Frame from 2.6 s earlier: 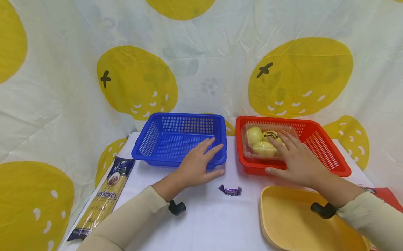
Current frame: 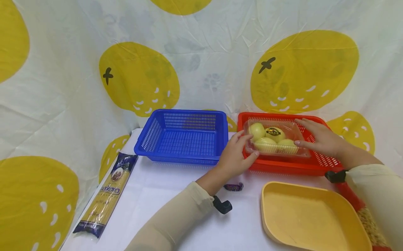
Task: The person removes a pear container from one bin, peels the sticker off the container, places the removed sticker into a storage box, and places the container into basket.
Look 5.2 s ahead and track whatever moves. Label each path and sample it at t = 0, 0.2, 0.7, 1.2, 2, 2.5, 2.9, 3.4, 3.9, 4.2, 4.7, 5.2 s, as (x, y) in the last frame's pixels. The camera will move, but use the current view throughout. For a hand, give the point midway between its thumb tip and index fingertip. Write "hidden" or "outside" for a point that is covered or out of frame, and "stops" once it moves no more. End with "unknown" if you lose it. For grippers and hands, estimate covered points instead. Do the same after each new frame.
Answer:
clear plastic pear container: (275, 138) (275, 138) (275, 138) (275, 138) (275, 138) (274, 137) (276, 135) (277, 134) (278, 133) (278, 133) (280, 130) (285, 132)
black and gold sticker: (273, 132) (273, 132) (273, 132) (273, 132) (273, 132) (273, 131) (272, 129) (272, 129) (273, 128) (273, 127) (275, 123) (279, 125)
left hand: (260, 144) (263, 146) (259, 147) (257, 148) (257, 149) (258, 149) (258, 148) (258, 149) (257, 147) (257, 146) (257, 143) (257, 135)
right hand: (300, 132) (300, 129) (300, 125) (301, 123) (300, 127) (298, 127) (301, 120) (302, 120) unknown

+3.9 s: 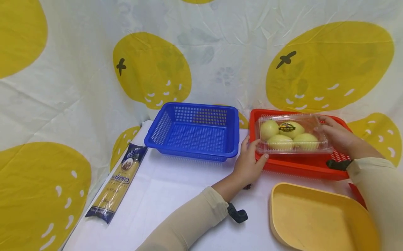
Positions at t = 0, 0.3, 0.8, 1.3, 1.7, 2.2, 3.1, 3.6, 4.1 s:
clear plastic pear container: (293, 134) (293, 133) (296, 130) (301, 132) (306, 133) (302, 139) (281, 153) (268, 159) (255, 164)
black and gold sticker: (287, 127) (288, 127) (291, 123) (296, 124) (300, 124) (296, 130) (276, 143) (265, 148) (251, 153)
left hand: (269, 147) (269, 146) (269, 142) (270, 134) (266, 127) (260, 121) (246, 121) (231, 126) (219, 132)

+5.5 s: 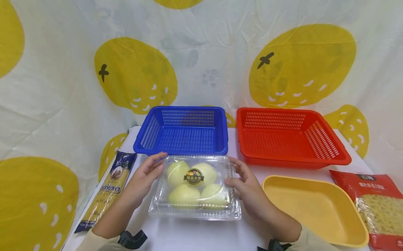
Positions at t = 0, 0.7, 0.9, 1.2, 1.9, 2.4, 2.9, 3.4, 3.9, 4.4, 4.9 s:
clear plastic pear container: (195, 187) (176, 189) (176, 189) (174, 187) stops
black and gold sticker: (193, 176) (175, 180) (175, 181) (174, 179) stops
left hand: (168, 160) (153, 164) (152, 165) (151, 165) (154, 166) (155, 164) stops
right hand: (231, 169) (211, 175) (210, 176) (207, 175) (207, 173) (207, 172) (207, 172) (209, 171) (189, 180) (177, 178) (175, 179)

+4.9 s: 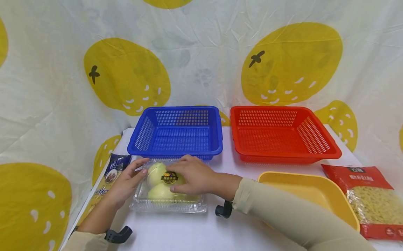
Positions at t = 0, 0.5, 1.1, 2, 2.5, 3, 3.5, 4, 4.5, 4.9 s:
black and gold sticker: (169, 177) (169, 177) (168, 178) (171, 180) (173, 182) (198, 187) (245, 188) (276, 195) (296, 205) (293, 207)
right hand: (171, 180) (170, 175) (170, 175) (173, 178) (175, 177) (200, 181) (246, 181) (280, 189) (300, 199) (297, 203)

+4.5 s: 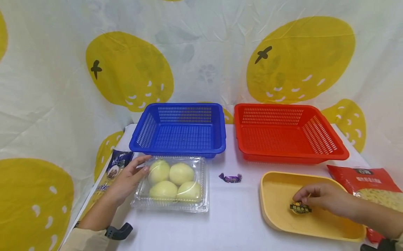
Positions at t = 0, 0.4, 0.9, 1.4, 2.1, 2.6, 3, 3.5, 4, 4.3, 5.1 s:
left hand: (152, 162) (153, 162) (152, 162) (146, 159) (133, 144) (134, 141) (136, 138) (140, 135) stops
right hand: (305, 201) (302, 205) (299, 210) (291, 203) (250, 183) (222, 172) (212, 168) (205, 167) stops

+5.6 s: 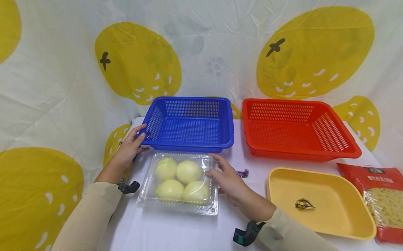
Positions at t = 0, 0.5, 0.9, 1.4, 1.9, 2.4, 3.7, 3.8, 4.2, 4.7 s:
clear plastic pear container: (180, 183) (184, 176) (188, 156) (187, 129) (187, 119) (187, 118) (182, 118) stops
right hand: (211, 164) (218, 153) (222, 133) (220, 109) (217, 101) (213, 101) (206, 102) stops

